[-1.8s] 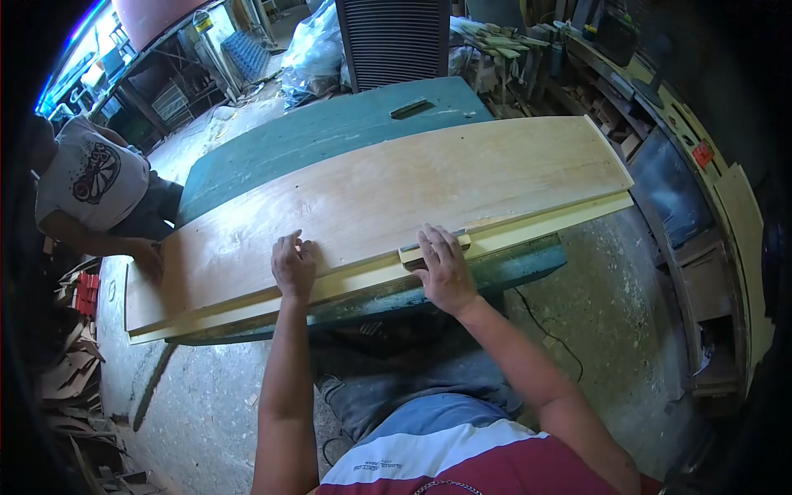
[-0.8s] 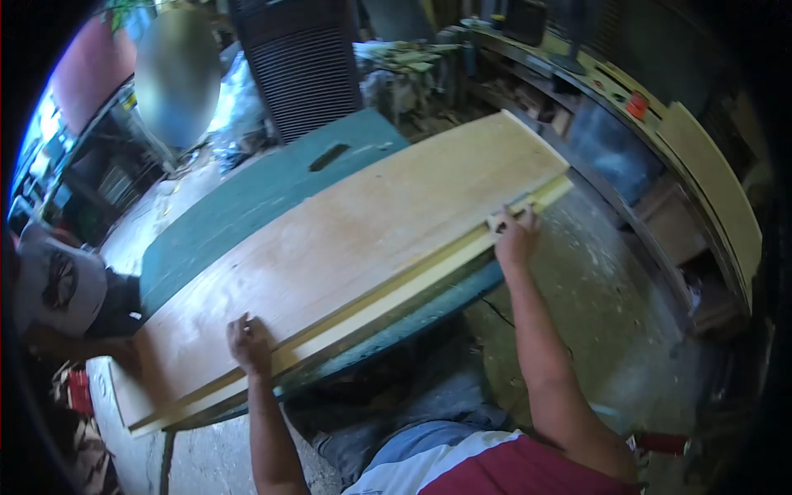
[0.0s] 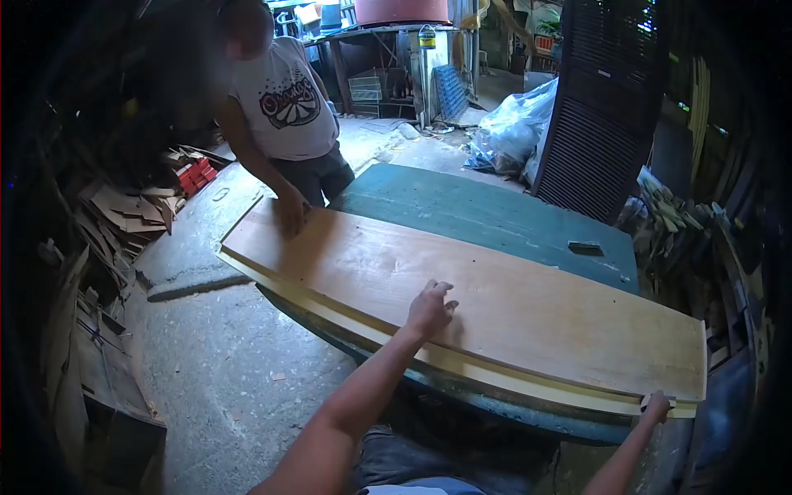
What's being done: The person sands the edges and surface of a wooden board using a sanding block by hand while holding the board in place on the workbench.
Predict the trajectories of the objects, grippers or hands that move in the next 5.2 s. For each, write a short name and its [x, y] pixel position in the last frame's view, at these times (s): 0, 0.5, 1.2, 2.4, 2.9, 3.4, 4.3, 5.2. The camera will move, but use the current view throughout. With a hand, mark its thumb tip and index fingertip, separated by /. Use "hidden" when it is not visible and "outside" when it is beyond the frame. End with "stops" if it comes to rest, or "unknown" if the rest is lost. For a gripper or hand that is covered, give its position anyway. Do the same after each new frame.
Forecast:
wooden sanding block with gray sandpaper: [658, 402] [653, 407] [688, 409] [665, 414] [679, 410] [676, 413] hidden [665, 416]
left hand: [454, 304]/[452, 289] [458, 275]/[450, 272] [454, 274]/[446, 259] [457, 275]/[451, 260] [456, 275]/[450, 262] [462, 277]/[455, 266] [467, 278]/[457, 267] [454, 275]/[451, 262]
right hand: [658, 390]/[654, 402] [640, 398]/[645, 402] [691, 398]/[688, 413] [678, 400]/[676, 416] [685, 400]/[684, 413] [681, 408]/[678, 418] [662, 380]/[664, 387] [672, 408]/[673, 416]

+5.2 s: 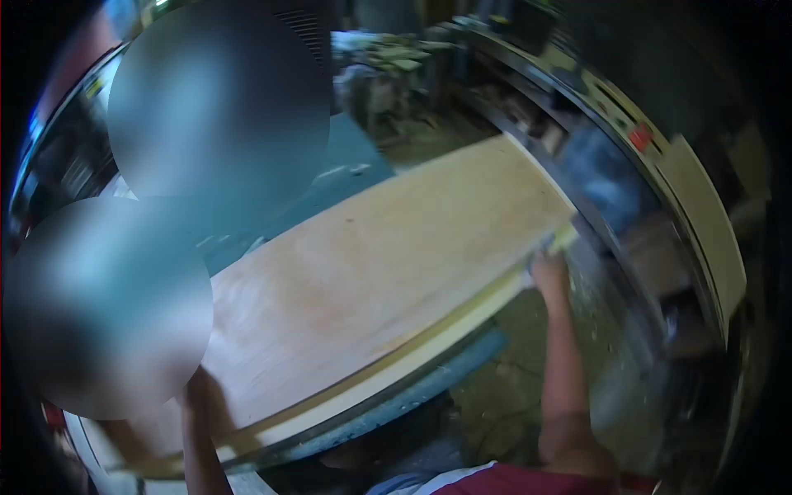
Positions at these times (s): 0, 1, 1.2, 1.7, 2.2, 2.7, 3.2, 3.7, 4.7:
wooden sanding block with gray sandpaper: [540, 260] [497, 289] [461, 318] [557, 247] [494, 314] [392, 428] [317, 493] [243, 471] [265, 430]
left hand: [184, 353]/[173, 342] [185, 350]/[175, 345] [185, 350]/[176, 345] [185, 351]/[178, 347] [184, 351]/[176, 347] [336, 445]/[314, 419] outside/[309, 468] [258, 476]/[235, 457] [291, 428]/[278, 406]
right hand: [542, 251]/[550, 252] [494, 277]/[511, 287] [455, 312]/[475, 320] [553, 238]/[566, 246] [495, 312]/[500, 305] [405, 414]/[383, 428] [320, 485]/[306, 484] [328, 462]/[337, 453] [381, 331]/[390, 309]

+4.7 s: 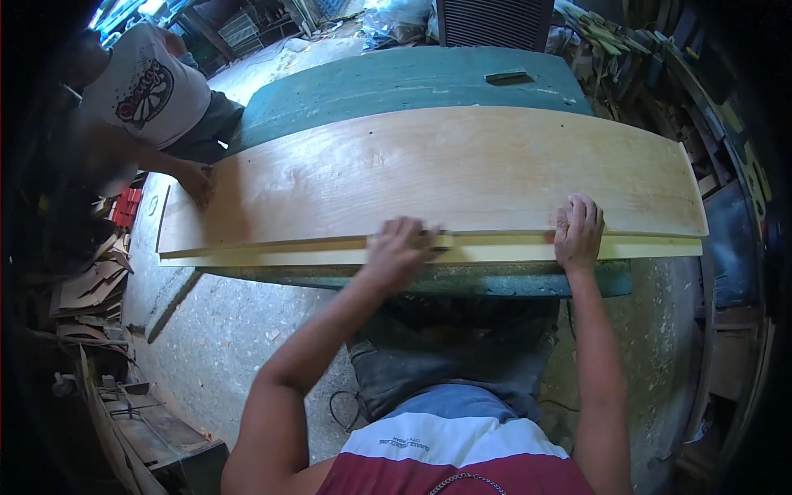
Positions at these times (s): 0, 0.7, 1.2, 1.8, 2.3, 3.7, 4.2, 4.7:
wooden sanding block with gray sandpaper: [410, 245] [333, 248] [401, 242] [486, 251] [289, 252] [362, 243] [481, 241] [293, 249]
left hand: [436, 255]/[440, 227] [353, 261]/[356, 237] [430, 251]/[429, 230] [501, 270]/[498, 259] [309, 256]/[307, 241] [383, 252]/[384, 233] [496, 250]/[501, 227] [311, 254]/[309, 233]
right hand: [560, 208]/[572, 198] [573, 212]/[593, 197] [576, 215]/[595, 196] [578, 217]/[597, 197] [580, 220]/[602, 202] [562, 202]/[577, 183] stops

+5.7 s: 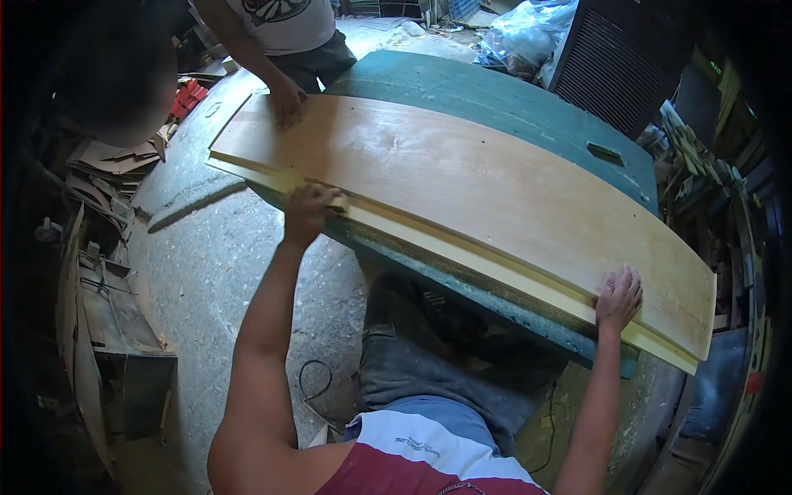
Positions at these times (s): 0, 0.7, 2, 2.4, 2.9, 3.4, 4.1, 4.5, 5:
wooden sanding block with gray sandpaper: [321, 198] [424, 229] [601, 310] [393, 216] [533, 273] [359, 213] [385, 217] [524, 274] [472, 256]
left hand: [339, 208]/[342, 193] [437, 249]/[456, 227] [607, 321]/[619, 303] [415, 237]/[429, 215] [541, 291]/[558, 272] [373, 224]/[378, 207] [397, 237]/[406, 215] [535, 303]/[551, 278] [492, 275]/[503, 257]
right hand: [612, 275]/[628, 265] [610, 277]/[626, 267] [655, 305]/[656, 297] [637, 294]/[650, 290] [639, 294]/[651, 289] [645, 302]/[660, 316] [536, 306]/[550, 292] [638, 296]/[646, 288] [641, 298]/[645, 293]

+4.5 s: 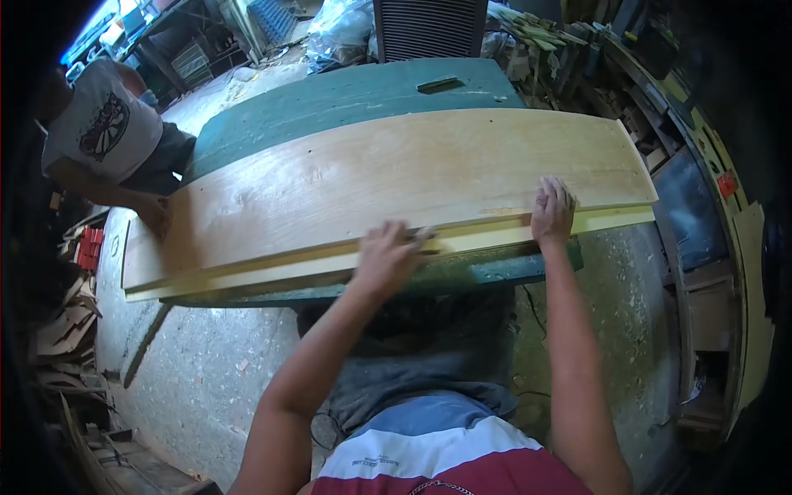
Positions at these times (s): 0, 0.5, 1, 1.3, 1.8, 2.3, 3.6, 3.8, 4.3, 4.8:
wooden sanding block with gray sandpaper: [400, 244] [343, 258] [348, 256] [211, 284] [238, 276] [227, 281] [322, 254] [246, 272] [225, 280] [229, 271]
left hand: [427, 262]/[428, 231] [372, 262]/[371, 242] [361, 263]/[362, 242] [225, 279]/[219, 267] [256, 275]/[250, 260] [239, 276]/[239, 267] [345, 261]/[346, 238] [268, 273]/[260, 256] [234, 278]/[209, 260] [232, 250]/[205, 270]
right hand: [539, 189]/[544, 177] [544, 189]/[546, 182] [541, 192]/[550, 181] [540, 193]/[551, 180] [541, 190]/[554, 178] [488, 188]/[502, 168] [491, 191]/[503, 170] stops

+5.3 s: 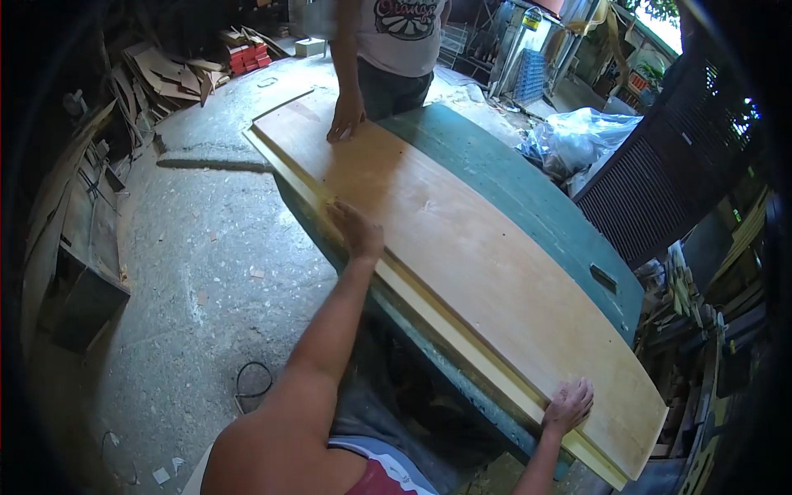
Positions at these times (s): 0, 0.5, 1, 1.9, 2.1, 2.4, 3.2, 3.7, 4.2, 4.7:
wooden sanding block with gray sandpaper: [350, 220] [335, 208] [328, 208] [337, 215] [319, 193] [333, 206] [350, 227] [352, 230] [330, 215] [346, 229]
left hand: [368, 218]/[336, 204] [353, 204]/[323, 189] [341, 204]/[315, 189] [351, 211]/[322, 193] [337, 187]/[307, 175] [349, 204]/[317, 186] [368, 229]/[337, 206] [369, 237]/[341, 214] [342, 199]/[314, 180] [363, 236]/[334, 214]

